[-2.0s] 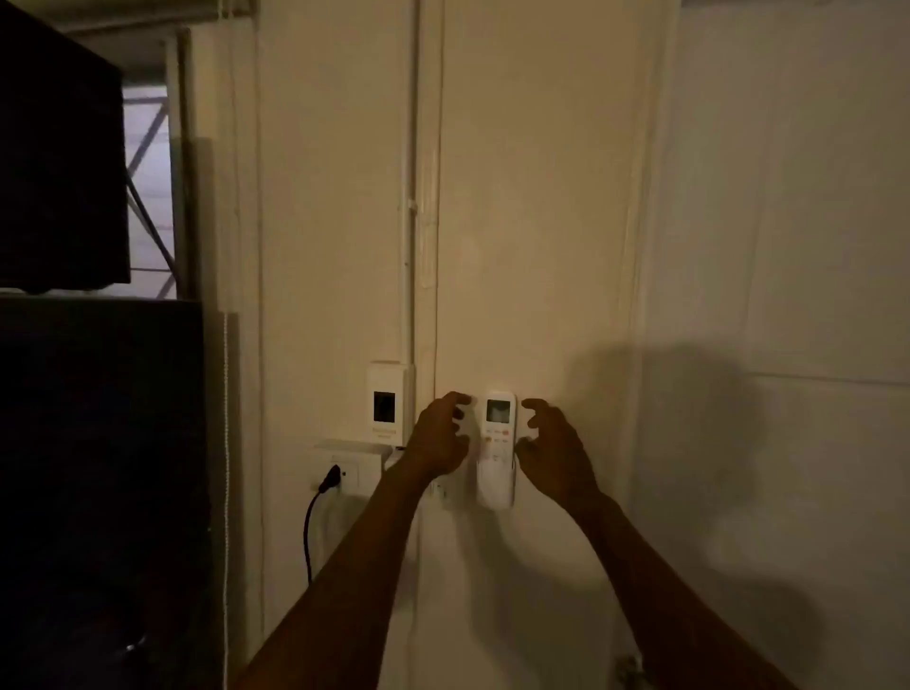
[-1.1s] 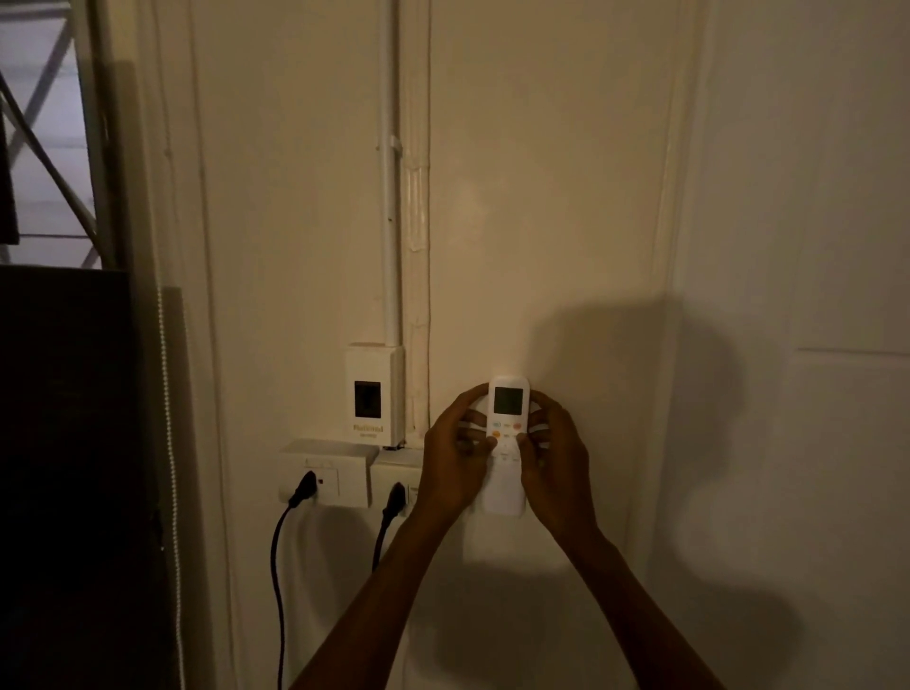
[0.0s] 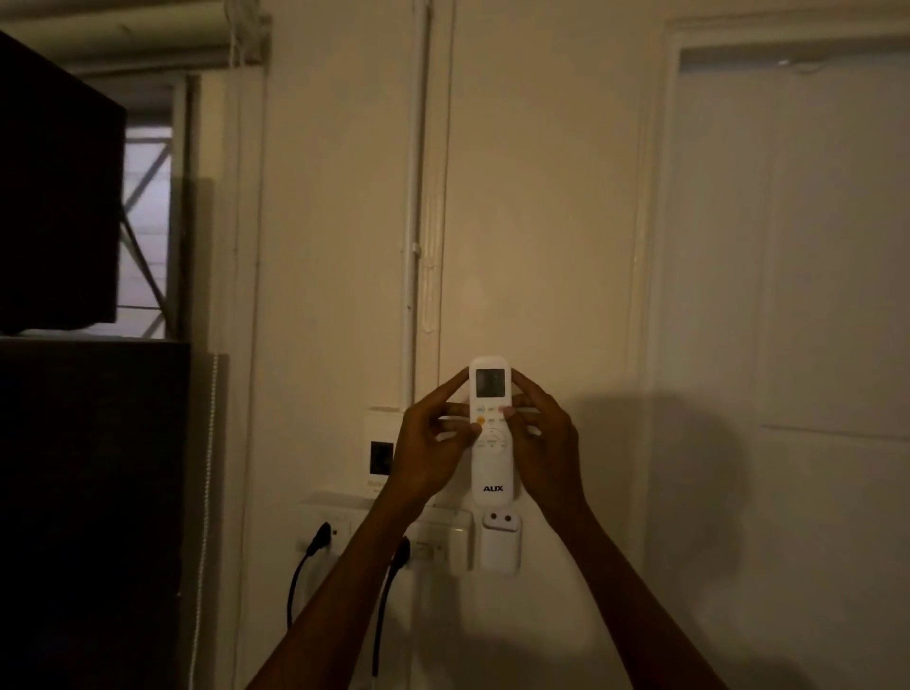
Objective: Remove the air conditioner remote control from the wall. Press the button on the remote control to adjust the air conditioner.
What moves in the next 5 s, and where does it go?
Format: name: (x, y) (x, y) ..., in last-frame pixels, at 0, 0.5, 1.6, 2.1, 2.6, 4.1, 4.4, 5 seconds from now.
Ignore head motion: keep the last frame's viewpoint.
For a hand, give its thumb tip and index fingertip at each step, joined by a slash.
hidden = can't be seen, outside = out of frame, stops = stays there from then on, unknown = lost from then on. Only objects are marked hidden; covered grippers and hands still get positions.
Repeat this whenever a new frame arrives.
white air conditioner remote: (492, 431) (466, 436) hidden hidden hidden hidden hidden hidden
left hand: (478, 425)/(467, 367) (450, 420)/(421, 324) unknown
right hand: (507, 406)/(515, 373) (485, 392)/(503, 325) unknown

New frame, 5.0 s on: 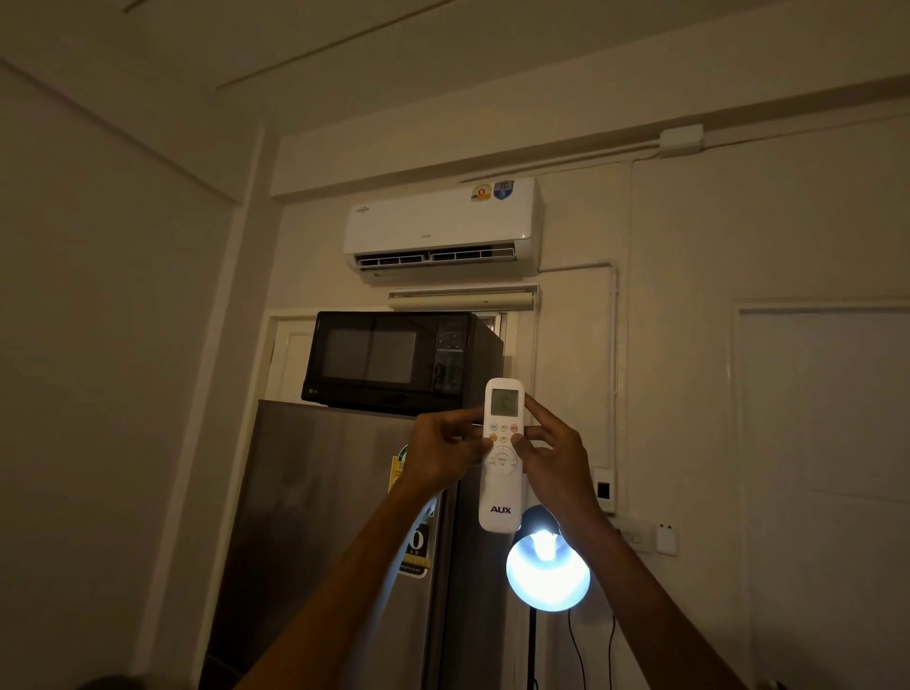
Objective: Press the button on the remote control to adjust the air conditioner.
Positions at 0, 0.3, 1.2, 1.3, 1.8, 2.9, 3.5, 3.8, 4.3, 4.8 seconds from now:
white air conditioner remote: (502, 455) (501, 456) (519, 436) (522, 436) (527, 448) (525, 453) (540, 461) (568, 458) (647, 460) (687, 484)
left hand: (489, 441)/(490, 410) (488, 443)/(488, 412) (502, 425)/(503, 388) (504, 424)/(506, 386) (505, 436)/(507, 390) (501, 442)/(506, 400) (520, 451)/(525, 418) (552, 450)/(551, 417) (634, 453)/(627, 429) (680, 478)/(671, 457)
right hand: (513, 433)/(526, 397) (512, 434)/(525, 397) (531, 413)/(547, 370) (535, 412)/(549, 364) (538, 423)/(555, 371) (536, 432)/(548, 382) (548, 441)/(561, 399) (575, 441)/(588, 404) (652, 447)/(660, 412) (692, 472)/(695, 445)

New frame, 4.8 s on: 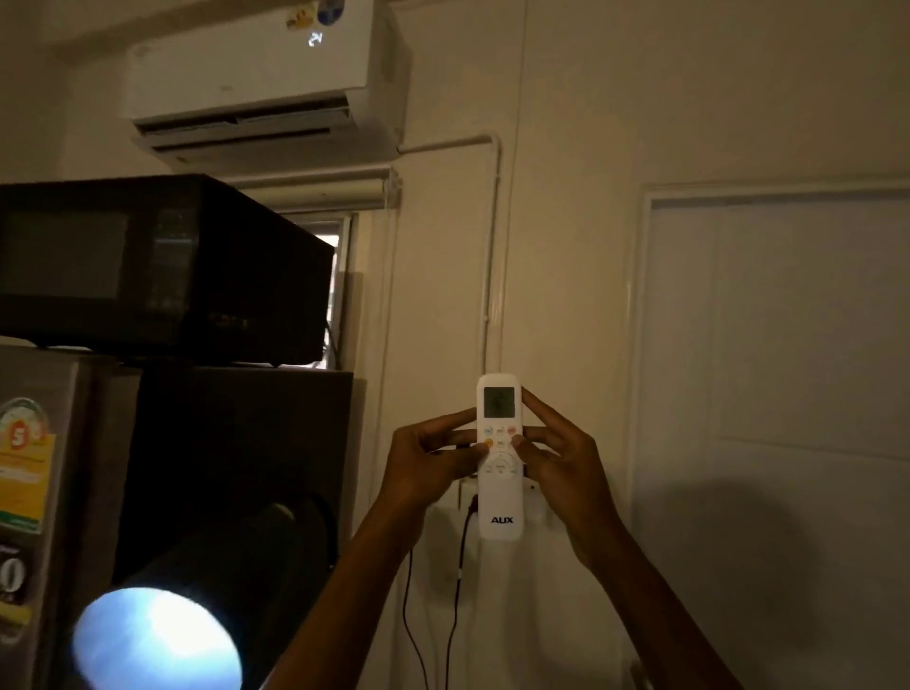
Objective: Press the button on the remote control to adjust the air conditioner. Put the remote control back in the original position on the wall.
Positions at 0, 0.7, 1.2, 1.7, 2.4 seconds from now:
white air conditioner remote: (500, 457) (536, 448) (541, 447) (538, 470) (537, 477)
left hand: (486, 448)/(482, 410) (528, 444)/(524, 422) (534, 444)/(530, 426) (531, 456)/(527, 440) (523, 467)/(522, 455)
right hand: (512, 435)/(526, 388) (544, 438)/(552, 410) (551, 441)/(557, 423) (547, 456)/(554, 438) (548, 467)/(553, 448)

